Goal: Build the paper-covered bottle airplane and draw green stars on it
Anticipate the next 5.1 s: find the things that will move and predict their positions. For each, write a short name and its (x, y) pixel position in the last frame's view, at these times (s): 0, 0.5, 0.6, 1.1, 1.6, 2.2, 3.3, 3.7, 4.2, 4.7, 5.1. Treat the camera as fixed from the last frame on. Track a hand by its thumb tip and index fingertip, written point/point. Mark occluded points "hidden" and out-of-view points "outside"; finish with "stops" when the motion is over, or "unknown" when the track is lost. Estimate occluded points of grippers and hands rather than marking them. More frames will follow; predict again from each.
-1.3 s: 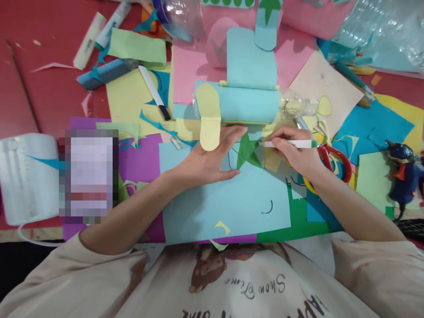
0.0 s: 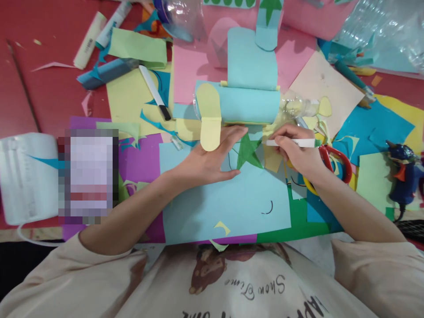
white marker with green tip: (291, 142) (292, 142) (291, 142) (291, 144) (285, 153) (274, 154) (264, 154) (266, 153) (267, 152) (265, 154) (264, 154)
right hand: (276, 138)/(275, 146) (276, 138)/(276, 145) (275, 138)/(276, 145) (274, 139)/(270, 144) (280, 145)/(259, 141) (260, 157)/(255, 151) (256, 158)/(244, 149) (257, 156)/(245, 149) (258, 154)/(247, 148) (256, 158)/(245, 150) (256, 159)/(245, 151)

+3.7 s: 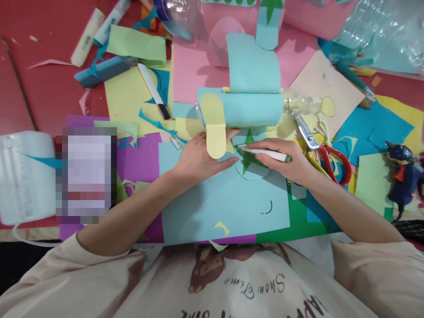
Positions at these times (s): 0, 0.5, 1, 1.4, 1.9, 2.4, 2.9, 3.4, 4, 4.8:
right hand: (256, 156)/(245, 149) (258, 154)/(247, 148) (256, 158)/(245, 150) (255, 159)/(245, 150) (257, 155)/(247, 150) (259, 153)/(249, 148) (259, 154)/(251, 152) (259, 154)/(252, 154) (260, 151)/(253, 152) (262, 149)/(254, 151)

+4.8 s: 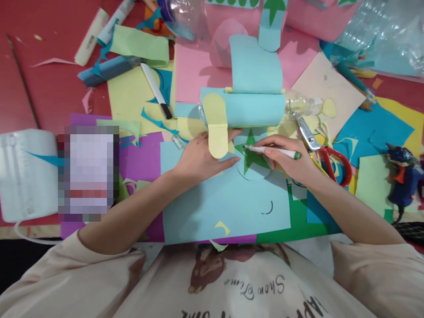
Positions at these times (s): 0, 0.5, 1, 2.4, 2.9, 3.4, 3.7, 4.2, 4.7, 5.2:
right hand: (264, 149)/(256, 151) (262, 151)/(254, 151) (262, 150)/(255, 152) (264, 149)/(256, 152) (263, 152)/(257, 157) (265, 146)/(257, 150) (264, 152)/(258, 157) (266, 146)/(259, 150) (265, 148)/(258, 154) (257, 160)/(247, 151)

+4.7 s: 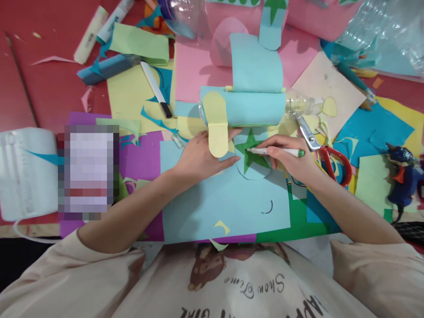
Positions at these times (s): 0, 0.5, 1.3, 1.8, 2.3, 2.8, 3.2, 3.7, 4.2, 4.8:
white marker with green tip: (276, 151) (267, 155) (325, 94) (320, 102) (283, 133) (280, 157) (304, 160) (299, 149) (279, 162) (280, 149)
blue paper-covered bottle airplane: (254, 108) (254, 108) (254, 107) (246, 94) (249, 90) (258, 84) (249, 80) (247, 86) (250, 108) (250, 109)
left hand: (235, 156)/(236, 132) (235, 157)/(236, 132) (235, 154)/(236, 132) (225, 139)/(231, 126) (248, 167)/(252, 136) (216, 129)/(225, 131) (200, 127)/(218, 129) (229, 143)/(235, 112) (238, 154)/(242, 133) (236, 158)/(240, 133)
right hand: (265, 147)/(258, 153) (257, 160)/(247, 150) (293, 123)/(301, 92) (281, 132)/(293, 104) (257, 172)/(258, 147) (256, 201)/(261, 176) (303, 187)/(290, 149) (338, 146)/(283, 124) (309, 147)/(258, 153) (264, 149)/(257, 145)

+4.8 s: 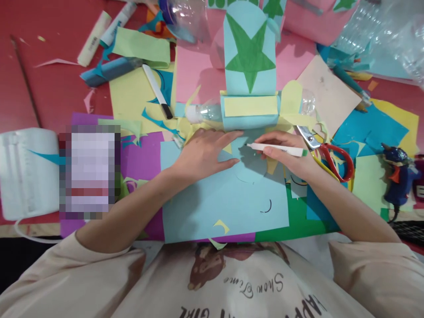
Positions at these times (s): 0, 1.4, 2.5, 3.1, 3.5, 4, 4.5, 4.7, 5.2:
white marker with green tip: (278, 149) (270, 152) (292, 146) (287, 150) (262, 156) (260, 156) (295, 143) stops
right hand: (262, 149)/(256, 145) (257, 154)/(253, 152) (281, 144)/(283, 153) (273, 147)/(270, 146) (251, 162)/(244, 153) (249, 162)/(241, 154) (274, 139)/(268, 138) (273, 141)/(274, 145) (274, 142)/(277, 147)

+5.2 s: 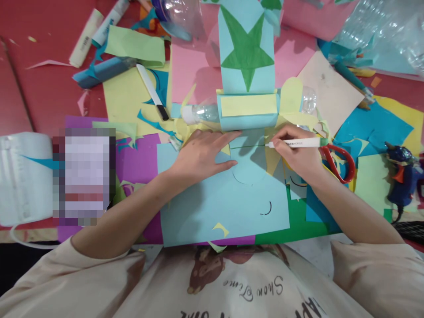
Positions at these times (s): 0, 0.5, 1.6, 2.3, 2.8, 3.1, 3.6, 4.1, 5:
white marker with green tip: (295, 143) (293, 144) (286, 158) (281, 168) (273, 180) (270, 184) (266, 187) (289, 161) (275, 148)
right hand: (274, 142)/(276, 148) (272, 143)/(276, 150) (265, 155)/(267, 162) (257, 165)/(261, 171) (251, 176)/(254, 180) (248, 181)/(248, 183) (246, 186)/(246, 187) (259, 163)/(259, 163) (264, 151)/(258, 141)

